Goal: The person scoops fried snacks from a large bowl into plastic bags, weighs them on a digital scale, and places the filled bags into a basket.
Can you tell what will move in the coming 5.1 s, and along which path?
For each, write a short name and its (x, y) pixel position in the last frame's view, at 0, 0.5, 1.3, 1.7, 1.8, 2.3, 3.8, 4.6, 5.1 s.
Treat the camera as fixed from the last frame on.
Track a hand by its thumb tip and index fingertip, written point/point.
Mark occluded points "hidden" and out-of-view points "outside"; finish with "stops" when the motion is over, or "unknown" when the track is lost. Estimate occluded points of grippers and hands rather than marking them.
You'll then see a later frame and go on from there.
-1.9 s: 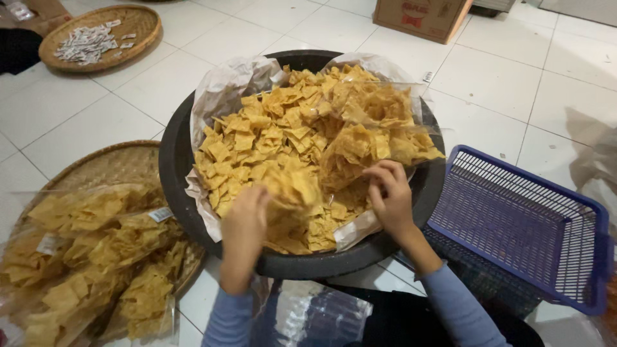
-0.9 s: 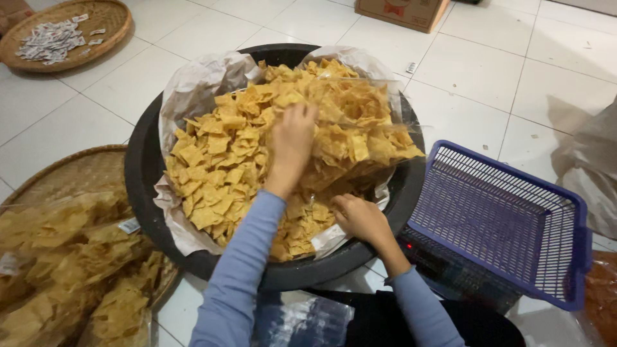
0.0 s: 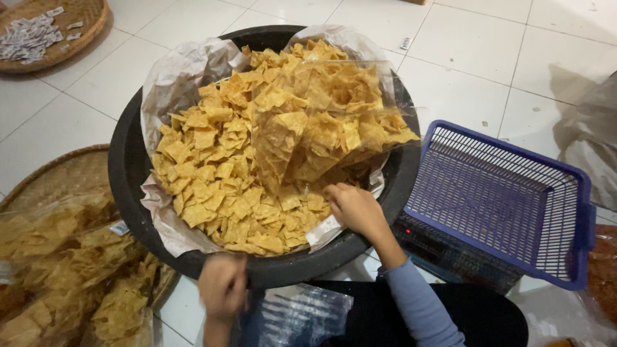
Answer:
clear plastic bag: (299, 314) (282, 325) (284, 329) (284, 329) (284, 329) (352, 315) (360, 302) (380, 308) (396, 304)
left hand: (242, 266)/(240, 263) (220, 315)/(209, 303) outside (203, 342)/(211, 332) (202, 336)/(208, 320) (344, 338)/(356, 324) outside/(357, 344) (374, 336)/(394, 321) (389, 337)/(402, 325)
right hand: (331, 200)/(327, 193) (333, 202)/(328, 195) (344, 212)/(343, 206) (392, 335)/(388, 331) (394, 334)/(389, 326) (360, 330)/(370, 333) (363, 341)/(366, 342) (378, 338)/(380, 318) (365, 288)/(373, 257)

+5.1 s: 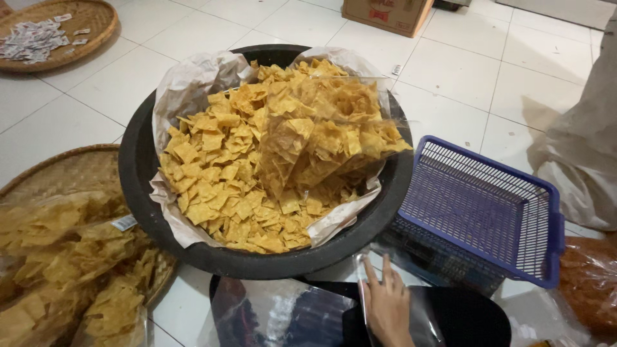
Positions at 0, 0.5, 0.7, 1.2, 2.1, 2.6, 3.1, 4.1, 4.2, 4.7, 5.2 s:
clear plastic bag: (390, 299) (305, 300) (241, 262) (118, 224) (123, 265) (176, 182) (198, 184) (223, 189) (222, 189) (186, 177) (202, 170)
handful of yellow fried chips: hidden hidden hidden (199, 190) (203, 211) (233, 224) (248, 175) (224, 164) (226, 161) (230, 199) (233, 224)
left hand: (387, 321)/(399, 309) (318, 307)/(320, 297) (255, 296)/(254, 289) (105, 288)/(80, 275) (83, 315)/(86, 296) (150, 184)/(158, 171) (203, 140)/(207, 136) (211, 151)/(220, 143) (210, 151)/(219, 143) (143, 145)/(150, 145) (175, 142)/(170, 131)
right hand: (361, 285)/(369, 256) (306, 329)/(308, 288) (308, 319)/(297, 306) (197, 197)/(185, 179) (203, 231)/(188, 206) (244, 241)/(220, 224) (253, 197)/(232, 170) (234, 178)/(222, 128) (230, 170)/(225, 124) (250, 165)/(246, 165) (235, 236)/(228, 214)

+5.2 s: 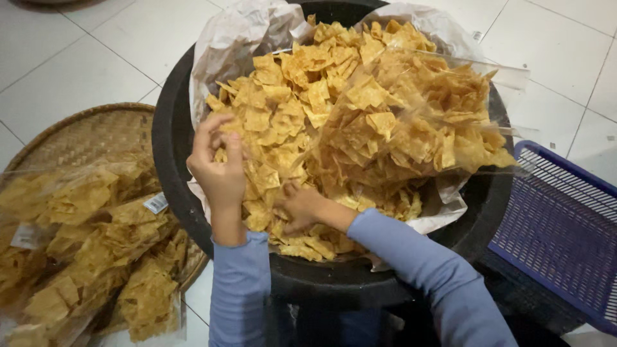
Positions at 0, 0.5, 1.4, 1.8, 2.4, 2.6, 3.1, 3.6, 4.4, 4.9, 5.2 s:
clear plastic bag: (260, 164) (271, 172) (265, 176) (295, 177) (281, 176) (263, 178) (266, 181) (271, 187) (288, 189) (274, 192) (280, 196)
handful of yellow fried chips: (281, 217) (285, 212) (301, 202) (333, 111) (302, 187) (296, 202) (286, 227) (299, 235) (313, 160) (290, 223) (301, 227)
left hand: (235, 133)/(230, 117) (253, 136)/(254, 131) (232, 145)/(217, 127) (279, 156)/(272, 134) (240, 145)/(242, 140) (225, 134)/(234, 133) (291, 150)/(238, 125) (266, 152)/(252, 149) (282, 165)/(275, 159) (253, 153)/(243, 152) (268, 152)/(259, 149)
right hand: (283, 233)/(274, 203) (293, 230)/(277, 205) (312, 217)/(287, 194) (328, 141)/(357, 93) (334, 139)/(330, 135) (292, 204)/(288, 189) (292, 252)/(270, 219) (303, 250)/(279, 230) (322, 144)/(321, 128) (289, 244)/(277, 212) (307, 248)/(288, 215)

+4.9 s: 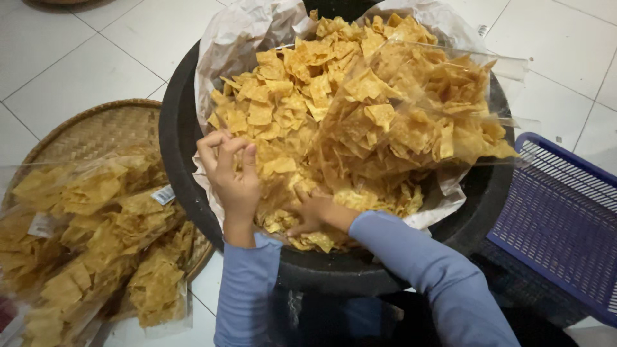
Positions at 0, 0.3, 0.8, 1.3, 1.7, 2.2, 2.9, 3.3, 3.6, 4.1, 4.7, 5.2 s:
clear plastic bag: (277, 183) (282, 187) (284, 188) (282, 191) (280, 192) (278, 189) (307, 181) (299, 183) (271, 175) (273, 176) (278, 175) (305, 193)
handful of yellow fried chips: (294, 217) (305, 222) (305, 217) (308, 202) (317, 204) (319, 183) (322, 131) (311, 159) (323, 197) (333, 226) (334, 218) (357, 128)
left hand: (257, 145)/(247, 144) (272, 144)/(262, 141) (276, 146)/(268, 144) (273, 147)/(264, 144) (270, 145)/(261, 144) (270, 147)/(261, 144) (311, 187)/(305, 175) (290, 168)/(285, 161) (240, 141)/(237, 138) (243, 142)/(238, 139) (252, 143)/(248, 141) (301, 177)/(297, 171)
right hand: (293, 237)/(282, 207) (311, 242)/(293, 210) (308, 232)/(292, 213) (315, 218)/(309, 214) (322, 212)/(306, 200) (338, 187)/(322, 174) (335, 150)/(328, 129) (336, 173)/(324, 159) (325, 197)/(323, 185) (330, 245)/(315, 219) (342, 233)/(320, 221) (343, 160)/(349, 128)

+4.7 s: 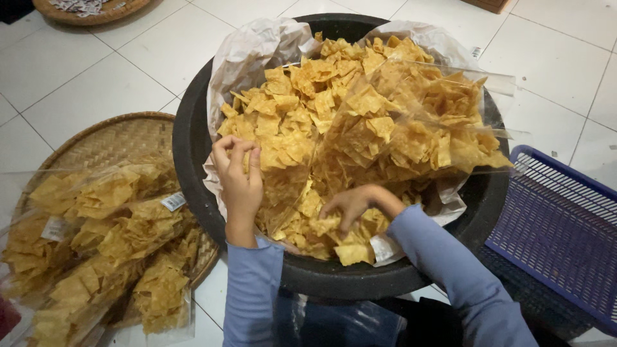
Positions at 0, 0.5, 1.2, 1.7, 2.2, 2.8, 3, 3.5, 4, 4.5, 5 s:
clear plastic bag: (281, 179) (306, 195) (273, 179) (280, 174) (287, 182) (289, 187) (298, 184) (305, 178) (286, 179) stops
handful of yellow fried chips: (335, 224) (353, 135) (326, 237) (336, 242) (340, 234) (342, 164) (327, 127) (316, 151) (308, 205) (304, 234) (315, 221)
left hand: (258, 150)/(254, 148) (302, 181)/(299, 175) (248, 147)/(244, 143) (265, 153)/(264, 151) (273, 155)/(273, 154) (284, 167)/(281, 164) (297, 179)/(295, 177) (299, 181)/(296, 177) (266, 155)/(262, 154) stops
right hand: (342, 238)/(321, 227) (342, 165)/(346, 136) (320, 249)/(314, 221) (335, 250)/(334, 240) (334, 242)/(335, 232) (344, 175)/(329, 150) (330, 138)/(334, 129) (317, 157)/(317, 121) (324, 196)/(324, 199) (310, 244)/(295, 232) (323, 235)/(301, 221)

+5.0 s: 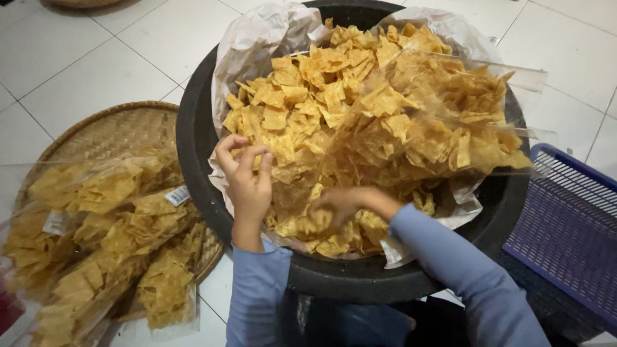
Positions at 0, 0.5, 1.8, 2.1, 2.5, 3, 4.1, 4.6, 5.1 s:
clear plastic bag: (294, 179) (306, 176) (307, 202) (308, 213) (307, 210) (343, 220) outside outside outside
handful of yellow fried chips: (324, 219) (310, 113) hidden hidden hidden hidden hidden hidden hidden
left hand: (270, 154)/(267, 153) (289, 168)/(285, 163) (289, 174)/(287, 165) (289, 192)/(285, 181) (294, 212)/(293, 202) (324, 219)/(330, 210) outside outside outside
right hand: (332, 234)/(308, 219) (330, 144)/(325, 107) (423, 337)/(419, 324) outside outside outside outside outside outside

